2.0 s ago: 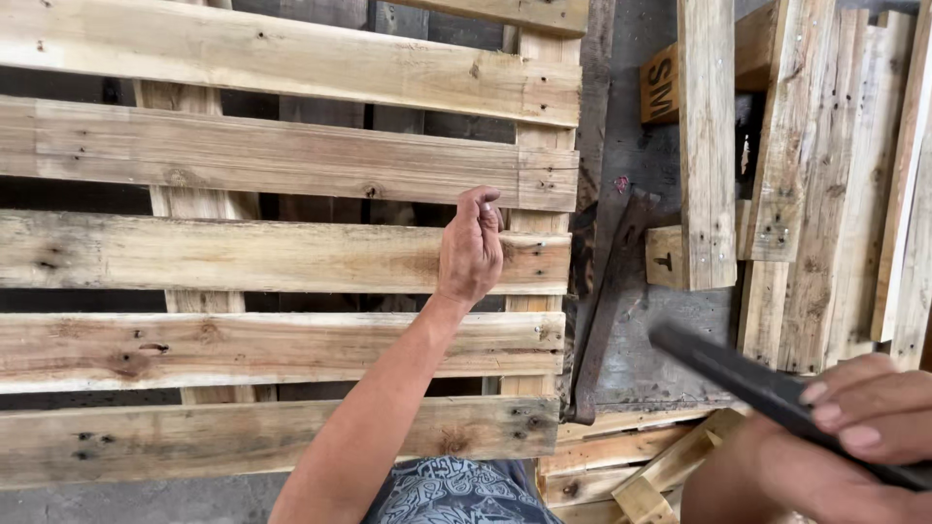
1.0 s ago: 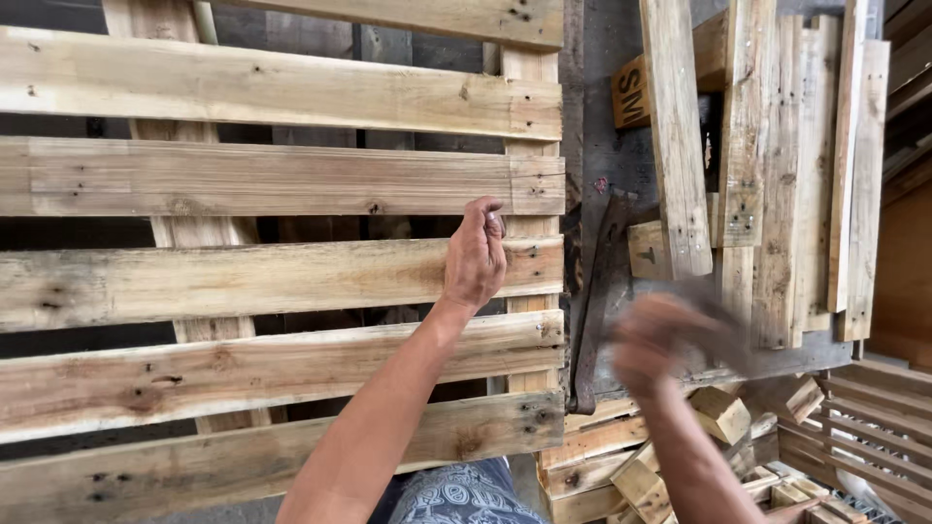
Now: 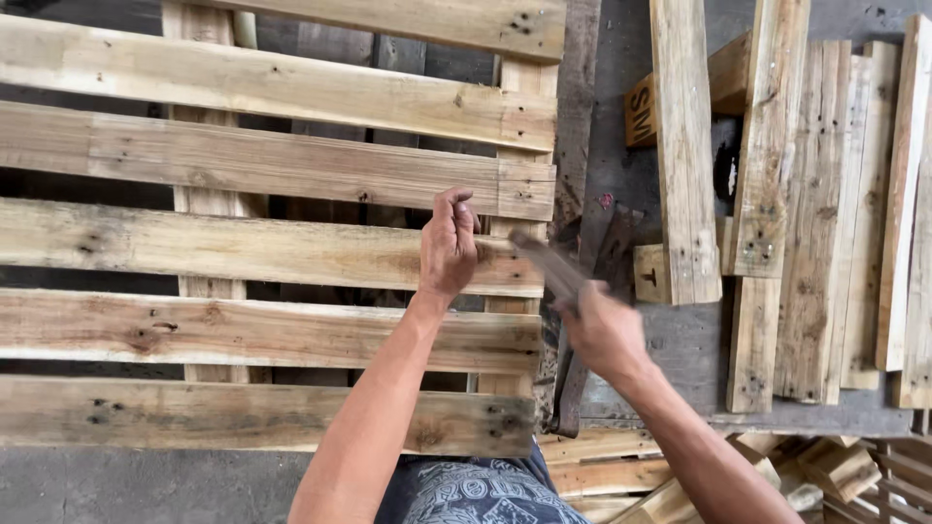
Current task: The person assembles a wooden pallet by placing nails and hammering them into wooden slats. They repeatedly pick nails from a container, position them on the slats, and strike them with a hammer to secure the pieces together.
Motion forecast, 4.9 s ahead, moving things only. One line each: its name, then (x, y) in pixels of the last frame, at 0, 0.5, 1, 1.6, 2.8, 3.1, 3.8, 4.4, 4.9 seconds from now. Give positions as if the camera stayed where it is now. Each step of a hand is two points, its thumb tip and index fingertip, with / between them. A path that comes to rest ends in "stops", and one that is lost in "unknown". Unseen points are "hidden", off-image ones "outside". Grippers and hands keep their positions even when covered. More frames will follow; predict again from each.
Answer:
rusty claw hammer: (571, 285) (553, 300) (585, 266) (566, 219) (582, 215) stops
single steel nail: hidden (421, 225) (435, 199) hidden hidden hidden (378, 186) (484, 189) (513, 159)
left hand: (462, 206)/(466, 194) (417, 206)/(431, 203) (454, 190)/(457, 178) (456, 167)/(452, 166) (460, 167)/(444, 94) (437, 231)/(418, 155) (417, 180)/(415, 171) (486, 191)/(487, 187) (516, 170)/(515, 162)
right hand: (567, 298)/(582, 282) (526, 321)/(540, 312) (541, 279)/(559, 275) (513, 240)/(542, 225) (524, 236)/(550, 229) (526, 241)/(553, 235) (530, 240)/(557, 235) stops

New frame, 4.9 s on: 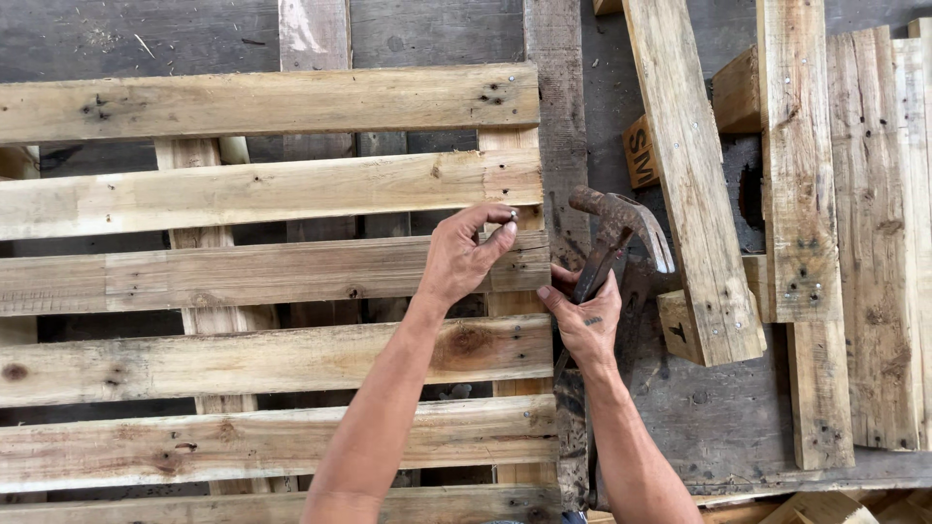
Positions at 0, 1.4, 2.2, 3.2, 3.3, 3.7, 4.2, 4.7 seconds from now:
rusty claw hammer: (601, 262) (626, 257) (614, 302) (674, 226) (610, 252) (626, 250) (601, 264) (610, 269)
single steel nail: (511, 218) (515, 236) stops
left hand: (515, 230)/(515, 220) (521, 237)/(526, 233) (523, 304)/(492, 223) (520, 304)/(491, 235) (519, 305)/(487, 240) (519, 299)/(493, 233) stops
right hand: (543, 287)/(572, 277) (617, 284)/(636, 278) (602, 312)/(624, 317) (641, 255)/(664, 240) (606, 270)/(628, 261) (627, 261)/(636, 257) (609, 268)/(624, 245) (600, 279)/(622, 283)

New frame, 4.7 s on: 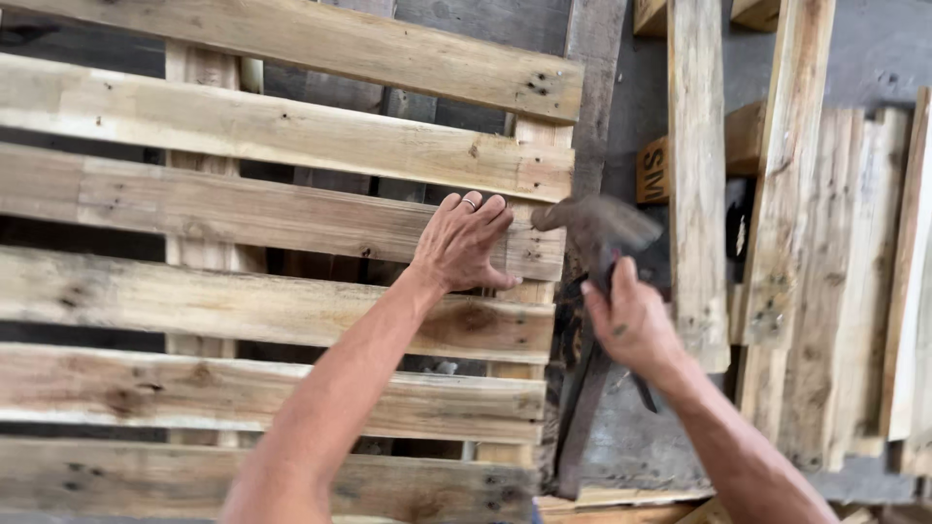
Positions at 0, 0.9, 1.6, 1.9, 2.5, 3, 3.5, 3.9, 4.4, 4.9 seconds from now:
rusty claw hammer: (607, 277) (622, 278) (560, 337) (535, 340) (728, 303) (712, 300) (585, 268) (587, 309) (578, 301) (572, 312)
single steel nail: hidden hidden hidden hidden hidden hidden hidden hidden (459, 187) (551, 137)
left hand: (514, 294)/(498, 223) (507, 297)/(498, 218) (476, 294)/(455, 212) (462, 297)/(444, 218) (495, 299)/(479, 216) (502, 296)/(487, 216) (506, 288)/(493, 206) (482, 216)/(469, 168) (453, 188)/(453, 162) (529, 136)/(533, 126)
right hand: (598, 284)/(615, 291) (609, 276)/(624, 270) (559, 332)/(549, 338) (537, 337)/(531, 343) (645, 319)/(655, 320) (661, 307)/(658, 297) (585, 284)/(602, 290) (571, 310)/(588, 313) (559, 307)/(577, 309) (556, 318)/(565, 324)

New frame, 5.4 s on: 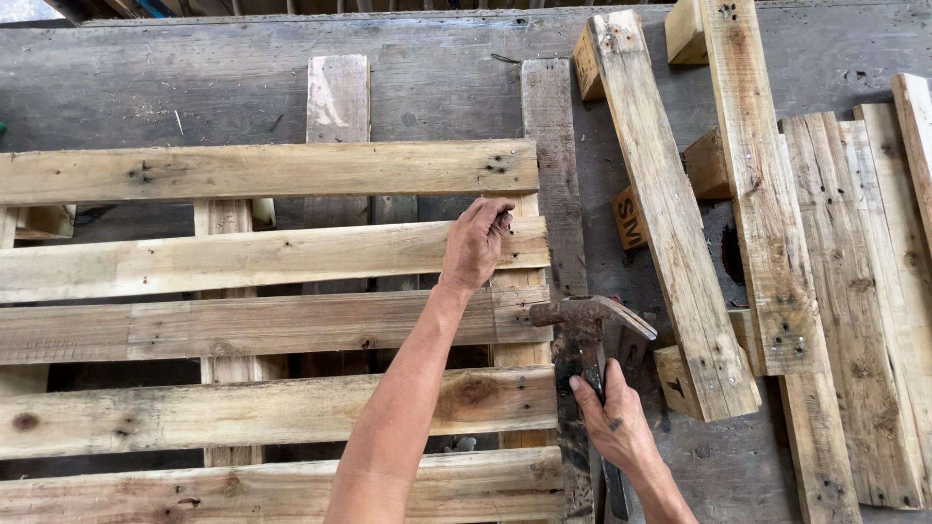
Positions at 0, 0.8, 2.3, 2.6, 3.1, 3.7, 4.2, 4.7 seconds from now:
rusty claw hammer: (593, 371) (619, 234) (597, 329) (596, 329) (585, 327) (571, 328) (596, 329) (603, 322)
left hand: (510, 217)/(512, 206) (518, 222)/(519, 220) (475, 277)/(455, 205) (475, 287)/(455, 214) (475, 291)/(453, 224) (468, 295)/(449, 228) (484, 292)/(463, 225) (499, 290)/(478, 222)
right hand: (576, 377)/(589, 381) (602, 262)/(616, 258) (579, 330)/(580, 337) (578, 332)/(578, 334) (566, 329)/(568, 332) (551, 330)/(554, 333) (573, 335)/(579, 338) (584, 330)/(587, 331)

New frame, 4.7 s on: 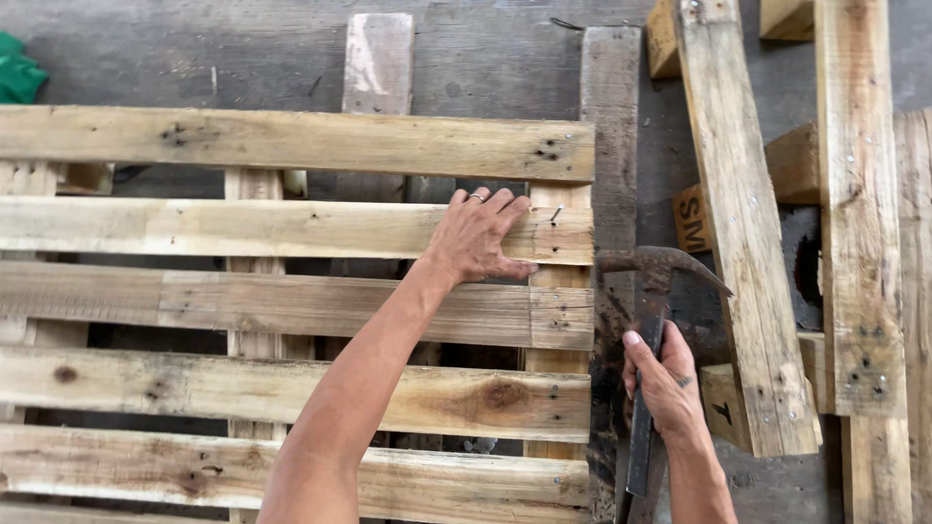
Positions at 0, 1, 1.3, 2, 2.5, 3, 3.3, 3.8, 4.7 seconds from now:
rusty claw hammer: (651, 327) (651, 327) (818, 269) (841, 256) (749, 218) (650, 221) outside (828, 181) (612, 179)
left hand: (539, 281)/(522, 206) (542, 284)/(527, 209) (545, 280)/(526, 201) (549, 278)/(531, 202) (554, 273)/(537, 189) (552, 270)/(535, 194) (556, 266)/(536, 186) (555, 263)/(532, 187) outside
right hand: (628, 333)/(631, 335) (631, 334)/(634, 336) (754, 309)/(757, 297) (763, 264)/(750, 278) (719, 242)/(707, 253) (650, 236)/(665, 232) (877, 253)/(864, 214) (696, 225)/(706, 215) (595, 208)/(629, 191)

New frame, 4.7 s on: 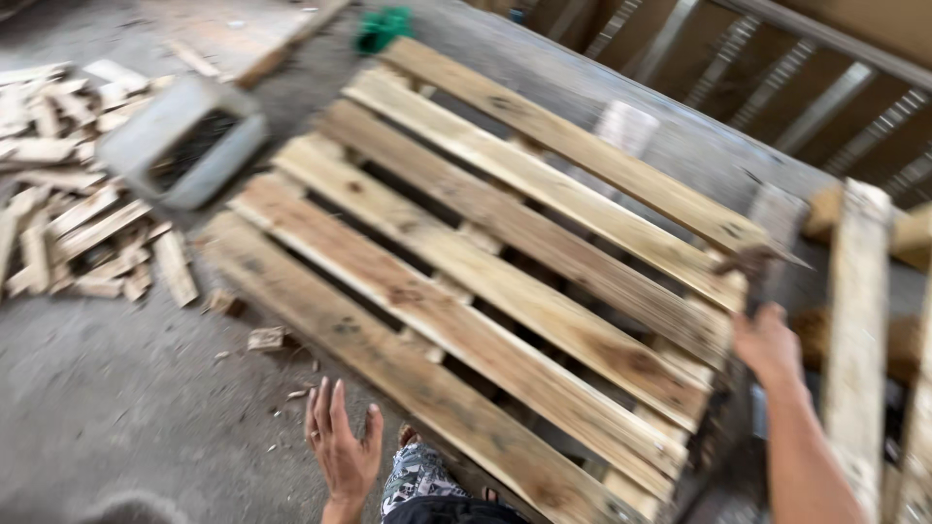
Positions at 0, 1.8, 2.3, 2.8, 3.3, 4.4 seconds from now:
rusty claw hammer: (754, 291) hidden hidden hidden (536, 363) (474, 341)
handful of dark nails: hidden (230, 169) (233, 166) (224, 153) (228, 168) (321, 188)
left hand: (377, 399)/(340, 373) (239, 165)/(238, 163) (235, 156)/(242, 154) (219, 148)/(228, 137) (231, 164)/(236, 157) (333, 170)/(331, 174)

